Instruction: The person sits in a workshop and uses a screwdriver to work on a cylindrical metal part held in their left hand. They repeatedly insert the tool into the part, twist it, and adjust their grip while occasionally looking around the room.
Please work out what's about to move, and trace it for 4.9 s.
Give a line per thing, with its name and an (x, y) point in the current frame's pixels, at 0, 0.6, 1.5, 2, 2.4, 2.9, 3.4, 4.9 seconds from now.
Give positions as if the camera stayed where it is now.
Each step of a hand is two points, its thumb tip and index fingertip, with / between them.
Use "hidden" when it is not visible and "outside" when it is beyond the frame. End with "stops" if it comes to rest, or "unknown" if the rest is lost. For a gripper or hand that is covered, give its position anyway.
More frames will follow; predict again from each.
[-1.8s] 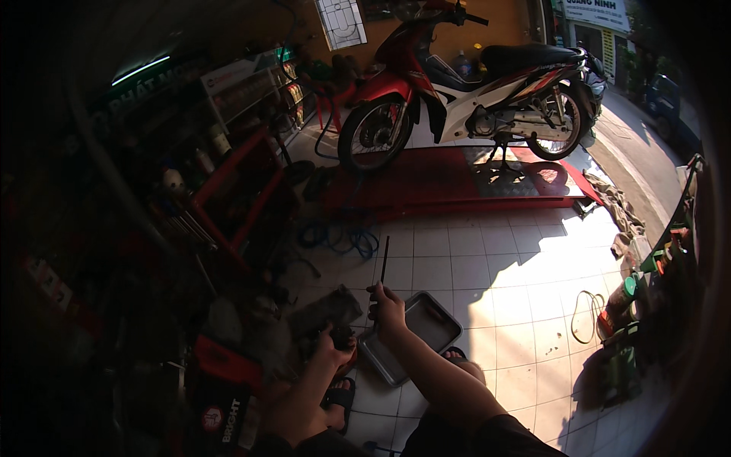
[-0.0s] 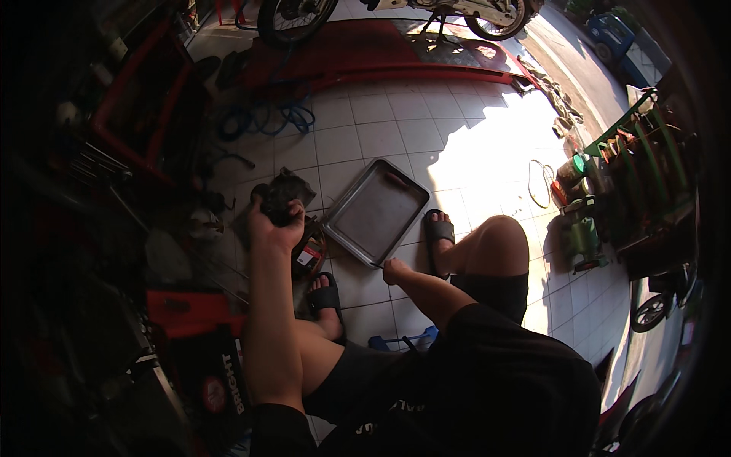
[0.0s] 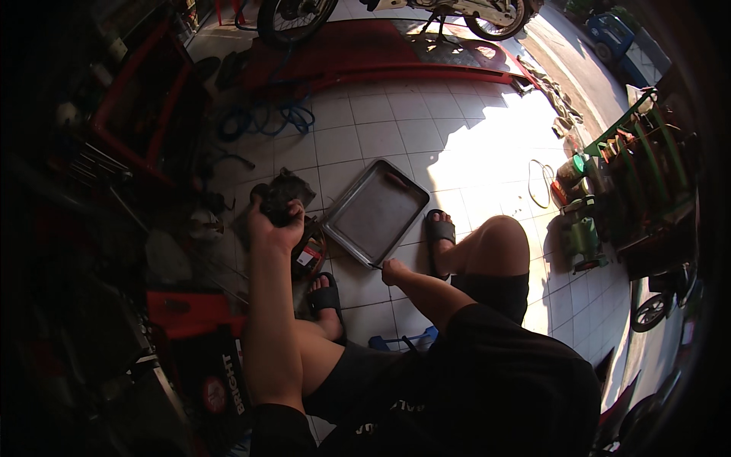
cylindrical metal starter motor: (278, 203) (287, 193) (307, 177) (338, 168) (349, 167) (355, 181) (366, 182) (401, 207)
long dark screwdriver shaft: (385, 270) (372, 277) (379, 194) (423, 151) (431, 144) (430, 121) (438, 141) (455, 163)
rectangular metal tray: (376, 214) (376, 218) (386, 228) stops
left hand: (260, 194)/(277, 192) (270, 186)/(288, 183) (292, 165)/(312, 167) (322, 153)/(354, 160) (335, 161)/(353, 161) (389, 213)/(361, 174) (393, 201)/(370, 168) (424, 230)/(407, 191)
right hand: (386, 272)/(386, 270) (375, 281)/(376, 279) (387, 202)/(385, 203) (402, 149)/(396, 147) (419, 143)/(405, 142) (422, 130)/(405, 126) (418, 159)/(412, 150) (468, 133)/(454, 153)

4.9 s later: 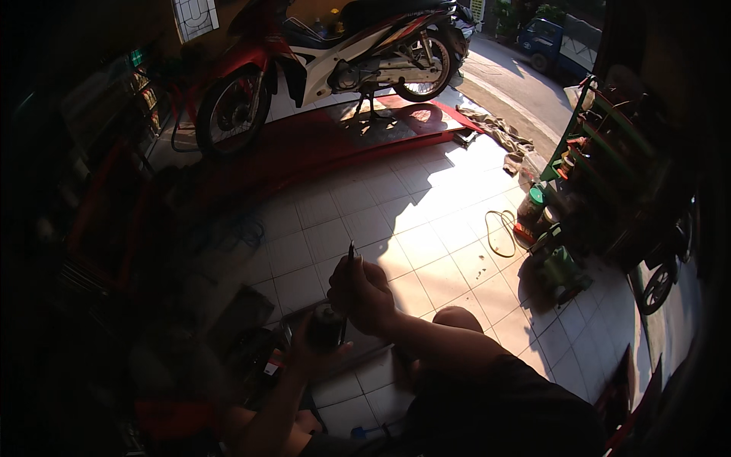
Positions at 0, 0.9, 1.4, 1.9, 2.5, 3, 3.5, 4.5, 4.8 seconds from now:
cylindrical metal starter motor: (324, 328) (305, 318) (297, 317) (290, 318) stops
long dark screwdriver shaft: (347, 291) (333, 275) (315, 269) (320, 271) (328, 267) stops
left hand: (350, 346)/(329, 311) (330, 340)/(311, 313) (321, 330)/(299, 308) (316, 328)/(294, 310) (319, 328)/(296, 308) (318, 325)/(293, 307) stops
right hand: (356, 256)/(346, 281) (326, 283)/(322, 265) (311, 284)/(307, 273) (318, 296)/(307, 280) (316, 297)/(309, 281) (318, 293)/(309, 273) (321, 292)/(311, 278) (321, 292)/(313, 274) (322, 292)/(322, 284)

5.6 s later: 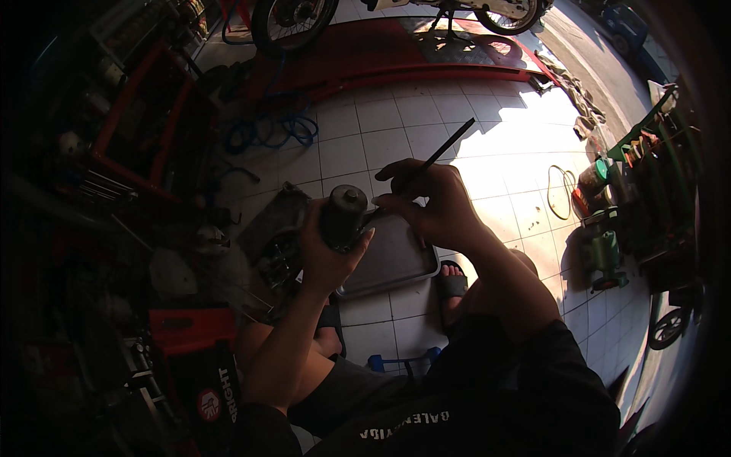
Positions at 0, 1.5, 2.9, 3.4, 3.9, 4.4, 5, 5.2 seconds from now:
cylindrical metal starter motor: (344, 217) (322, 210) (324, 211) (333, 207) (330, 211) (329, 209) (281, 196) (261, 199)
long dark screwdriver shaft: (417, 173) (373, 194) (368, 193) (374, 194) (374, 190) (377, 190) (392, 260) (377, 283)
left hand: (370, 234)/(345, 208) (340, 236)/(323, 202) (350, 235)/(326, 194) (353, 234)/(332, 198) (355, 235)/(336, 200) (345, 225)/(327, 194) (277, 190)/(290, 186) (253, 194)/(270, 188)
right hand: (393, 205)/(397, 207) (350, 231)/(361, 222) (353, 227)/(350, 221) (353, 235)/(364, 222) (359, 230)/(364, 222) (357, 226)/(360, 219) (378, 264)/(391, 263) (360, 283)/(371, 284)

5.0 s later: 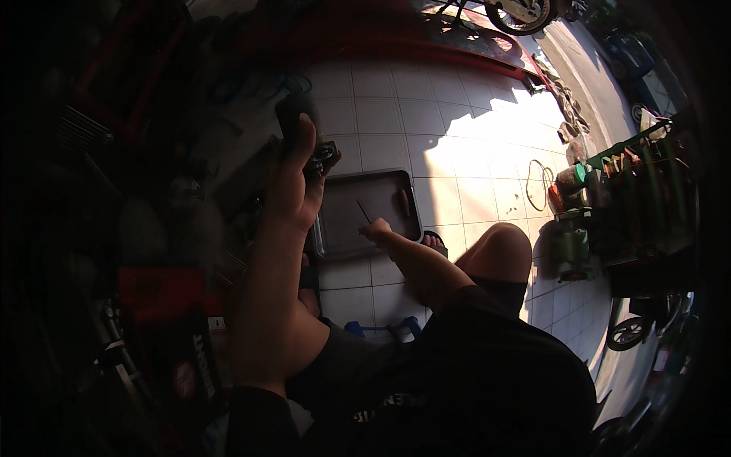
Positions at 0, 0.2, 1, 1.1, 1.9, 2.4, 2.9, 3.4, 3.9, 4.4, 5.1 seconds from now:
cylindrical metal starter motor: (304, 133) (282, 132) (276, 126) (285, 129) (352, 155) (360, 167) (384, 182) (399, 190) (404, 199) (404, 205) (377, 195)
long dark screwdriver shaft: (372, 226) (354, 249) (424, 133) (421, 134) (443, 166) (438, 172) (454, 156) (476, 174) (479, 189) (452, 205) (455, 175)
left hand: (306, 123)/(313, 125) (279, 123)/(291, 123) (307, 139)/(291, 112) (328, 153)/(296, 117) (360, 181)/(345, 133) (365, 188)/(353, 147) (405, 210)/(386, 165) (414, 219)/(397, 175) (420, 230)/(405, 183) (413, 231)/(405, 188) (395, 230)/(376, 184)
right hand: (358, 229)/(370, 229) (337, 247)/(347, 249) (420, 122)/(400, 132) (413, 127)/(400, 138) (423, 172)/(409, 169) (417, 177)/(412, 177) (442, 164)/(439, 129) (515, 144)/(493, 156) (502, 159)/(493, 179) (477, 159)/(495, 180) (452, 164)/(444, 130)

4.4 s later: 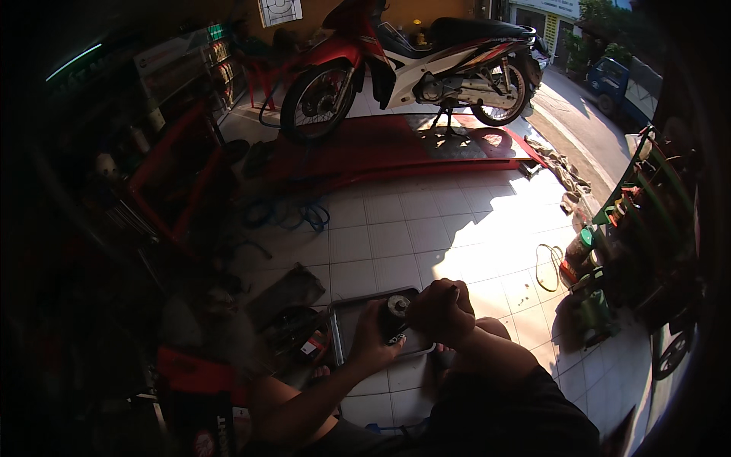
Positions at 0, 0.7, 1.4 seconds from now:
cylindrical metal starter motor: (394, 318) (373, 312) (366, 306)
long dark screwdriver shaft: (428, 312) (409, 290) (408, 294)
left hand: (404, 337)/(393, 304) (390, 338)/(373, 303) (384, 332)/(367, 297)
right hand: (448, 271)/(460, 285) (405, 283)/(397, 260) (398, 291)/(404, 283)

